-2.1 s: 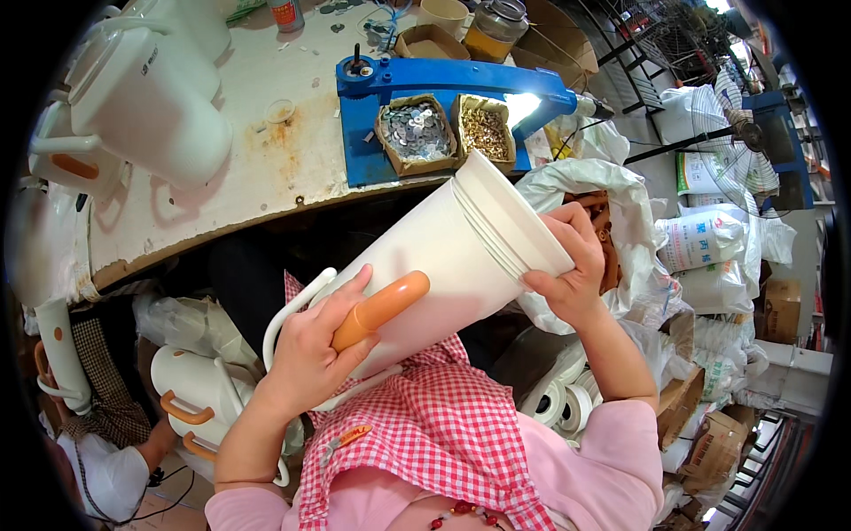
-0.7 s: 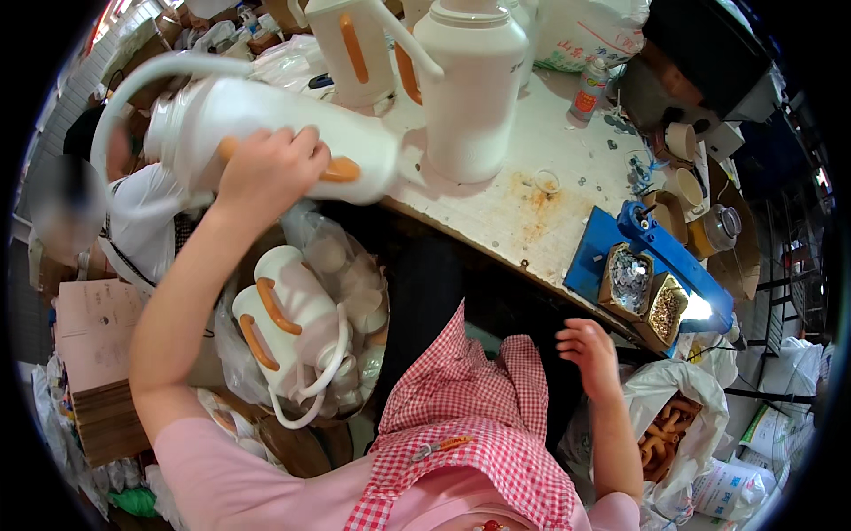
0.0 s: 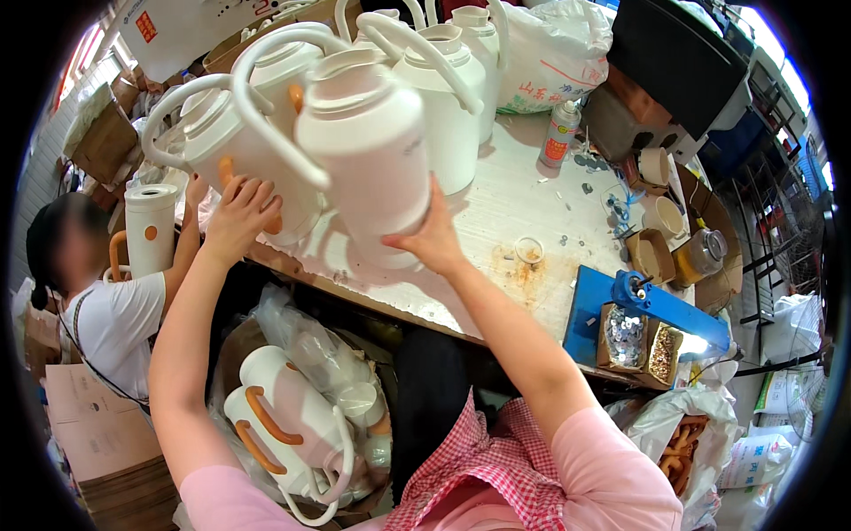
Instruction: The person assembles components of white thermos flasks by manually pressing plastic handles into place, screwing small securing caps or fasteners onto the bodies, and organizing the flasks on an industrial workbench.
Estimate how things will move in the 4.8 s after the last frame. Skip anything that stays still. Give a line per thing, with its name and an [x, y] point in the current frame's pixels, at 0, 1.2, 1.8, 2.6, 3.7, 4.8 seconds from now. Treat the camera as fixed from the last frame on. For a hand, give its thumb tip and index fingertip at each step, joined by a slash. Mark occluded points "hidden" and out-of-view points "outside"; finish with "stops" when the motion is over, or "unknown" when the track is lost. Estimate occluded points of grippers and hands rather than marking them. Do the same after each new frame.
white thermos flask with orange handle: [250, 162] [260, 212] hidden hidden hidden hidden
white thermos shell with logo: [372, 162] [332, 169] stops
white thermos shell with two holes: [447, 117] [530, 459] [489, 447] [509, 431] [512, 429] [521, 428]
small brass rivet: hidden hidden hidden hidden [640, 347] [638, 259]
left hand: [261, 217]/[269, 203] [406, 393]/[388, 349] [363, 403]/[382, 395] [412, 405]/[412, 382] [414, 405]/[414, 382] [426, 412]/[428, 384]
right hand: [384, 242]/[430, 172] [539, 392]/[527, 352] [601, 405]/[604, 396] [628, 361]/[649, 332] [645, 354]/[643, 350] [651, 258]/[654, 252]

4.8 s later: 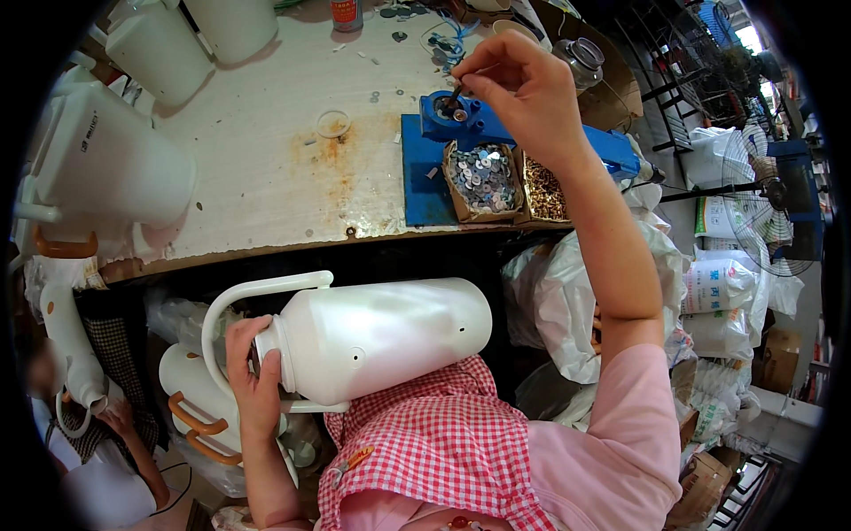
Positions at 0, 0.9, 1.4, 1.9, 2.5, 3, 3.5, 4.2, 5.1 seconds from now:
white thermos shell with two holes: [379, 337] [383, 335] [384, 336] [383, 333] [383, 336] [356, 338] [303, 178] [493, 128] [497, 127]
small metal washer: hidden hidden hidden [495, 177] [470, 72] [460, 86] hidden hidden hidden
left hand: [278, 355]/[267, 323] [278, 349]/[267, 319] [278, 353]/[268, 323] [276, 349]/[267, 320] [280, 352]/[269, 323] [232, 366]/[227, 342] [125, 263]/[133, 237] [331, 98]/[347, 107] [346, 91]/[358, 102]
right hand: [473, 76]/[474, 67] [486, 181]/[484, 173] [488, 182]/[489, 176] [499, 184]/[498, 178] [482, 87]/[488, 80] [496, 125]/[501, 115] [444, 158]/[427, 131] [609, 156]/[600, 135] [609, 160]/[601, 140]

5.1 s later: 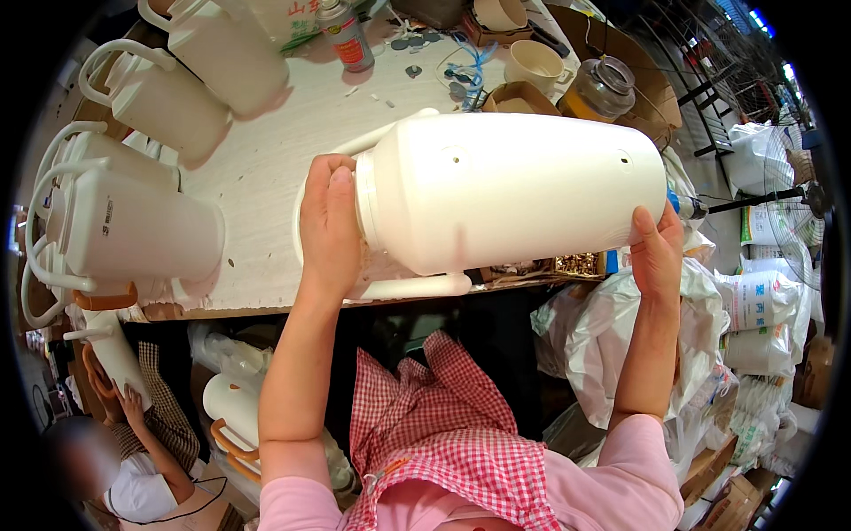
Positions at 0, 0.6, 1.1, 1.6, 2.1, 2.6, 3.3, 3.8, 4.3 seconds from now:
white thermos shell with two holes: [512, 189] [510, 180] [545, 202] [509, 164] [521, 169] [511, 164] [507, 165] [526, 175] [514, 198]
orange plastic handle: hidden hidden hidden hidden hidden hidden [686, 332] [585, 351] [528, 360]
left hand: [343, 169]/[361, 173] [345, 162]/[369, 168] [469, 189]/[451, 133] [414, 131]/[405, 96] [429, 136]/[419, 98] [419, 131]/[408, 95] [412, 127]/[404, 96] [440, 136]/[426, 99] [452, 135]/[432, 97]
right hand: [641, 208]/[633, 180] [638, 192]/[625, 170] [644, 222]/[640, 203] [641, 329]/[640, 328] [669, 310]/[655, 306] [649, 296]/[649, 289] [682, 331]/[687, 328] [575, 382]/[582, 370] [515, 365]/[543, 340]

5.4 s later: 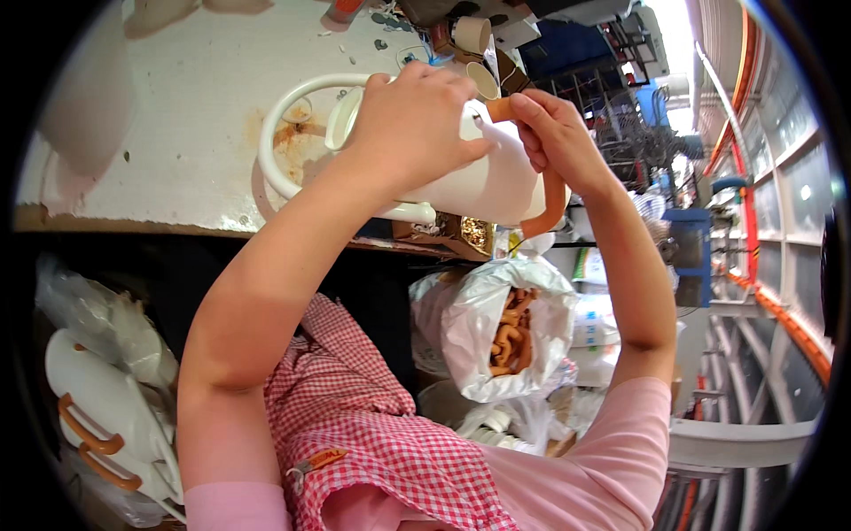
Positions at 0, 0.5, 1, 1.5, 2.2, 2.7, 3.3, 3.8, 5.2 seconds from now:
white thermos shell with two holes: [479, 173] [477, 185] [483, 183] [491, 178] [483, 196] [483, 195] [490, 198] [321, 182] [276, 190]
orange plastic handle: [552, 179] [543, 164] [549, 146] [514, 122] [495, 146] [519, 152] [526, 124] [319, 62] [207, 100]
left hand: [480, 137]/[465, 92] [487, 145]/[469, 100] [486, 144]/[469, 99] [482, 150]/[473, 103] [476, 177]/[473, 124] [472, 162]/[478, 121] [506, 120]/[490, 99] [265, 84]/[249, 68] [170, 149]/[155, 138]
right hand: [516, 100]/[511, 122] [517, 96]/[516, 123] [503, 105]/[512, 117] [489, 126]/[521, 123] [477, 152]/[508, 150] [561, 204]/[574, 203] [550, 239]/[554, 238] [446, 232]/[446, 230] [501, 149]/[497, 139]

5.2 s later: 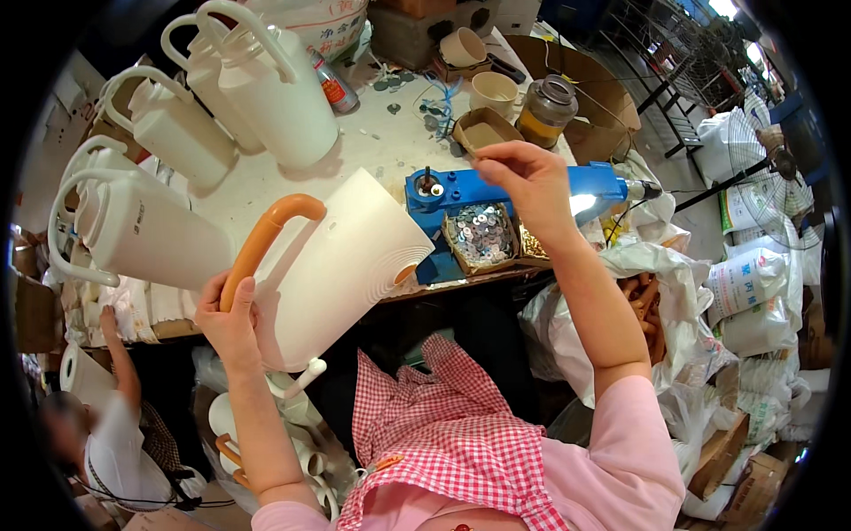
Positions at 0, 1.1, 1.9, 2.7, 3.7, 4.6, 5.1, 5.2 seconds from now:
white thermos shell with two holes: [332, 272] [337, 278] [304, 285] [306, 273] [348, 346] stops
orange plastic handle: [259, 239] [259, 248] [279, 311] [275, 292] [269, 328] [298, 339] stops
spray can with red label: [332, 86] [332, 86] [349, 100] [376, 85] [375, 74] stops
small brass rivet: [475, 159] [427, 165] hidden hidden [430, 167] stops
small metal washer: hidden hidden hidden hidden hidden [477, 223] [481, 193] [454, 160]
left hand: [249, 274]/[240, 270] [243, 292]/[236, 286] [271, 331]/[235, 314] [260, 316]/[232, 309] [246, 370]/[231, 360] [290, 371]/[263, 362] stops
right hand: [483, 160]/[479, 152] [439, 169]/[436, 154] [345, 101]/[347, 85] [373, 110]/[379, 90] [479, 226]/[479, 220] [476, 226]/[476, 221] [482, 197]/[480, 189] [469, 170]/[467, 162]

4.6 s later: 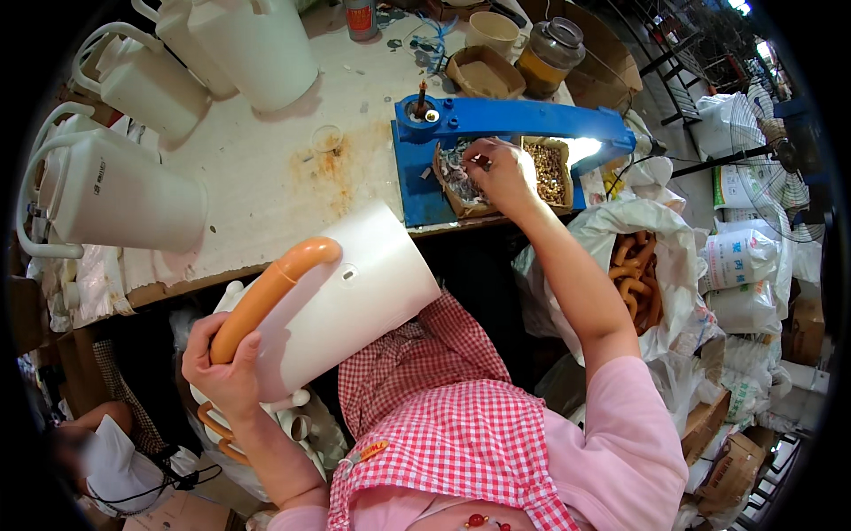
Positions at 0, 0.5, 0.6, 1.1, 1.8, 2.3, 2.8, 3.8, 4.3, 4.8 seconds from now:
white thermos shell with two holes: [332, 303] [332, 300] [330, 298] [328, 296] [369, 117] [376, 122] [369, 146] [382, 152] stops
orange plastic handle: [269, 289] [271, 291] [269, 290] [272, 289] [298, 52] [313, 53] [329, 49] [319, 70] [327, 69] [332, 72]
small metal washer: [468, 162] [480, 122] [451, 83] [426, 83] hidden hidden hidden hidden hidden hidden
left hand: [260, 328]/[231, 319] [259, 329]/[230, 321] [259, 329]/[230, 319] [260, 329]/[229, 317] [275, 83]/[245, 77] [291, 75]/[270, 76] [326, 60]/[295, 82] [388, 54]/[367, 67] [394, 67]/[368, 70] [394, 74]/[373, 74]
right hand: [467, 164]/[467, 160] [480, 128]/[479, 118] [468, 94]/[467, 85] [448, 94]/[446, 91] [480, 117]/[454, 102] [473, 109]/[454, 102] [462, 103]/[441, 104] [435, 92]/[427, 96] [438, 90]/[428, 88] [449, 93]/[435, 92]

